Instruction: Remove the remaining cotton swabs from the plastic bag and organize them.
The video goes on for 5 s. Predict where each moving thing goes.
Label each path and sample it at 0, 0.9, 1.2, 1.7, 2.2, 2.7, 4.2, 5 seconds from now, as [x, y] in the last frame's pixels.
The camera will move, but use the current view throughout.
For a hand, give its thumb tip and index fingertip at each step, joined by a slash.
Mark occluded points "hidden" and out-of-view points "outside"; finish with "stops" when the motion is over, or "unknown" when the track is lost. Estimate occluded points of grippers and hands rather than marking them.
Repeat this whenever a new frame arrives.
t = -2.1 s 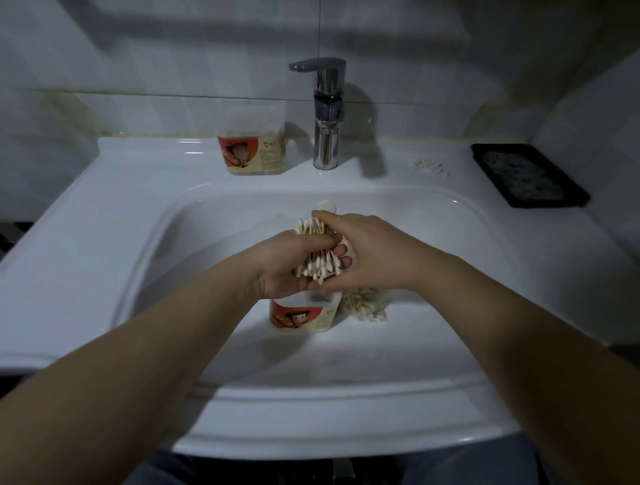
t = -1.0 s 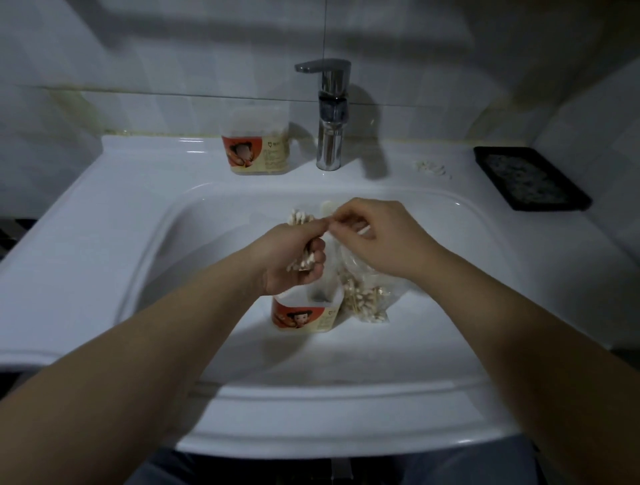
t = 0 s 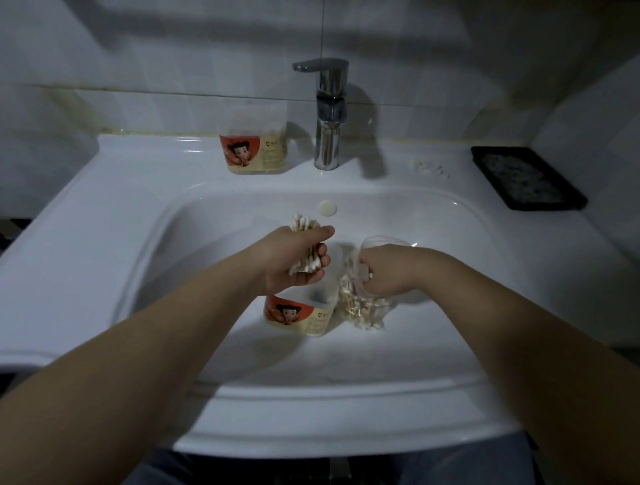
thick bundle of cotton swabs: [306, 245] [313, 248] [317, 246] [324, 248] [320, 250] [313, 240] [314, 232] [327, 239]
clear plastic bag of cotton swabs: [365, 292] [380, 287] [368, 282] [371, 278] [369, 275] [366, 295] stops
left hand: [334, 231]/[324, 238] [341, 231]/[332, 240] [344, 235]/[341, 243] [348, 238]/[350, 246] [343, 242]/[343, 247] [334, 223]/[337, 229] [328, 240]/[330, 236] [344, 250]/[352, 243]
right hand: [364, 281]/[369, 286] [376, 278]/[384, 281] [380, 263]/[382, 272] [375, 240]/[360, 244] [390, 209]/[376, 210] [387, 208]/[374, 210] [371, 223]/[362, 217] [357, 233]/[346, 217]

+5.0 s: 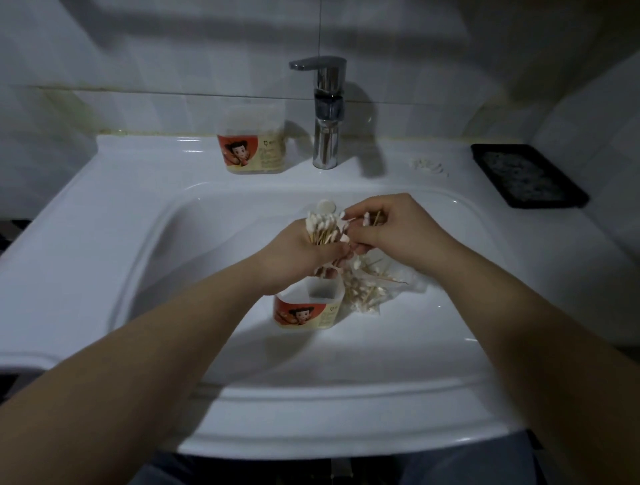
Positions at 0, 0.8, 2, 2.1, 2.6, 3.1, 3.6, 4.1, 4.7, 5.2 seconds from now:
thick bundle of cotton swabs: [326, 238] [326, 244] [311, 238] [309, 238] [309, 242] [314, 233] [333, 239] [320, 246] [319, 259] [315, 276]
left hand: [343, 250]/[351, 243] [351, 248]/[352, 246] [345, 234]/[346, 236] [344, 230]/[347, 234] [340, 238]/[350, 237] [340, 252]/[338, 251] [347, 256]/[337, 209] [296, 183]/[332, 199] [297, 206]/[306, 207] [290, 284]/[295, 254]
right hand: [356, 232]/[344, 216] [346, 211]/[331, 218] [312, 273]/[313, 190] [312, 275]/[314, 192] [313, 278]/[311, 198] [316, 228]/[319, 206] [344, 215]/[340, 232] [321, 207]/[313, 218] [318, 223]/[328, 235] [315, 244]/[330, 256]

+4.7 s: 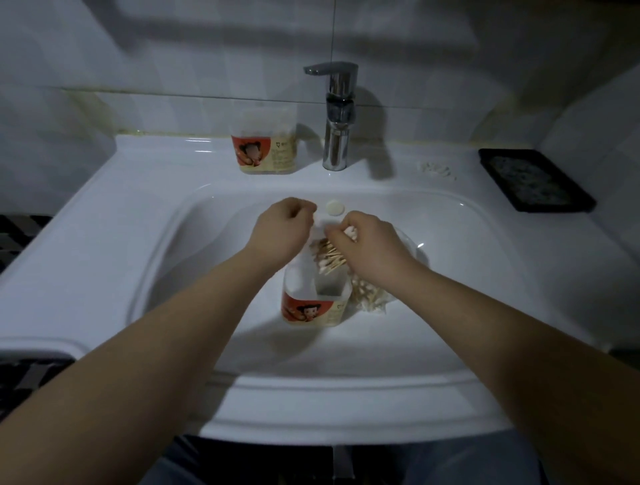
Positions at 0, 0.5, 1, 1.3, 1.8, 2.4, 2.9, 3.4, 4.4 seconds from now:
thick bundle of cotton swabs: [333, 251] [326, 268] [328, 278] [326, 280] [340, 277] stops
clear plastic bag of cotton swabs: [373, 290] [373, 290] [373, 290] [373, 290] [373, 290] [375, 291] [377, 267] [382, 276] [382, 278]
plastic tub with orange cartoon label: [315, 296] [317, 300] [316, 298] [319, 295] [321, 292] [314, 303] [324, 309] [330, 301] [325, 302]
left hand: [308, 205]/[316, 207] [299, 281]/[303, 252] [297, 270]/[305, 246] [310, 269]/[307, 248] [322, 246]/[322, 242] [333, 261]/[338, 257] [349, 292]/[345, 291] [345, 291]/[348, 265] [362, 255]/[359, 246]
right hand: [327, 222]/[337, 233] [324, 242]/[338, 254] [326, 259]/[343, 259] [317, 249]/[347, 257] [383, 261]/[370, 259] [375, 286]/[378, 286] [384, 259]/[391, 262] [389, 258]/[386, 259] [380, 249]/[371, 252]

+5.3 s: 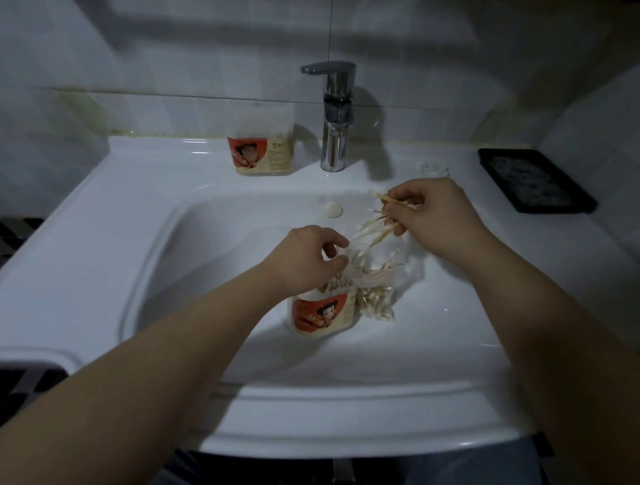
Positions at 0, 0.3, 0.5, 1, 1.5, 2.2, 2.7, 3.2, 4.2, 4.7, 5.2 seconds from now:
small bunch of cotton swabs: [381, 221] [377, 215] [352, 245] [356, 238] [344, 252] [350, 238] [335, 250] [325, 246] [319, 227] [322, 229] [319, 245]
left hand: [345, 253]/[347, 240] [331, 216]/[350, 218] [350, 205]/[373, 240] [359, 264]/[357, 278] [336, 213]/[346, 239] [350, 238]/[354, 258] [338, 238]/[354, 250] [333, 234]/[341, 242] [337, 214]/[340, 228] [337, 210]/[348, 228] [323, 221]/[342, 229]
right hand: [388, 205]/[385, 200] [388, 203]/[383, 198] [363, 225]/[360, 220] [368, 223]/[368, 219] [357, 234]/[357, 232] [372, 206]/[370, 214] [354, 232]/[356, 234] [360, 219]/[359, 223] [344, 235]/[341, 226] [348, 224]/[354, 216] [325, 243]/[333, 222]

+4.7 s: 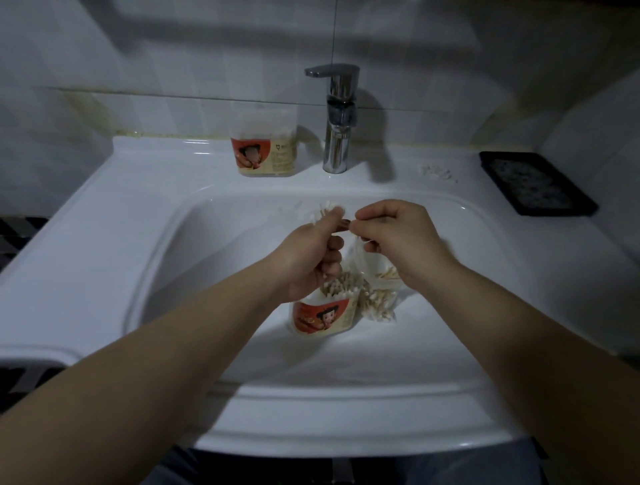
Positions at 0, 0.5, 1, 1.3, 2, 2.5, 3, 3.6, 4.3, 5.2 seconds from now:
small bunch of cotton swabs: [325, 230] [322, 246] [333, 253] [331, 255] [314, 244] [315, 252] [318, 256] [329, 255] [325, 256] [331, 263]
left hand: [340, 212]/[350, 229] [325, 222]/[344, 230] [347, 242]/[352, 247] [343, 238]/[352, 246] [326, 216]/[319, 233] [335, 223]/[325, 240] [338, 228]/[328, 244] [346, 220]/[349, 243] [344, 225]/[345, 250] [352, 234]/[361, 262]
right hand: [350, 225]/[357, 217] [327, 244]/[336, 223] [326, 286]/[328, 197] [323, 292]/[316, 203] [378, 226]/[370, 238] [377, 287]/[383, 289] [381, 279]/[391, 282] [387, 264]/[386, 270] [387, 241]/[371, 243] [363, 274]/[355, 265]

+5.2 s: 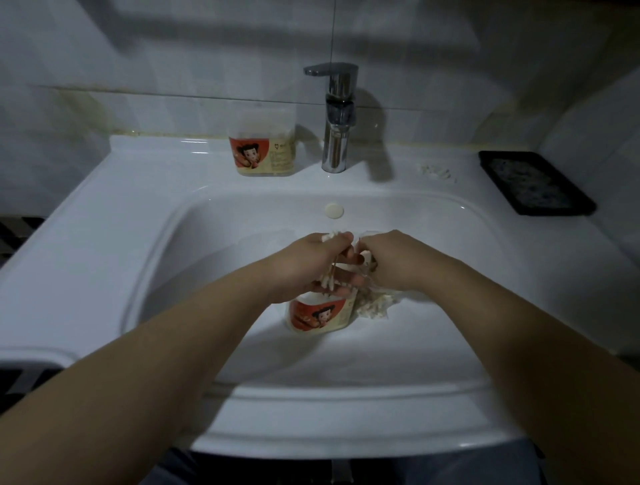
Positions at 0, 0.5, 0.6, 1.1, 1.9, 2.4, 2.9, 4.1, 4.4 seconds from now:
clear plastic bag of cotton swabs: [376, 291] [378, 280] [378, 279] [379, 281] [379, 275] [382, 282] stops
small bunch of cotton swabs: [330, 263] [326, 261] [325, 260] [329, 259] [326, 258] [316, 249] [326, 246] [331, 235] [324, 228]
left hand: [351, 233]/[360, 262] [348, 231]/[350, 254] [347, 229]/[350, 253] [352, 229]/[356, 254] [344, 226]/[350, 245] [329, 211]/[336, 233] [339, 215]/[344, 238] [343, 228]/[354, 241] [350, 225]/[342, 231]
right hand: [362, 274]/[354, 265] [375, 243]/[365, 238] [378, 240]/[368, 235] [377, 241]/[372, 237] [393, 211]/[387, 203] [395, 211]/[394, 203] [362, 229]/[356, 222] [372, 219]/[368, 211] [362, 231]/[353, 221]

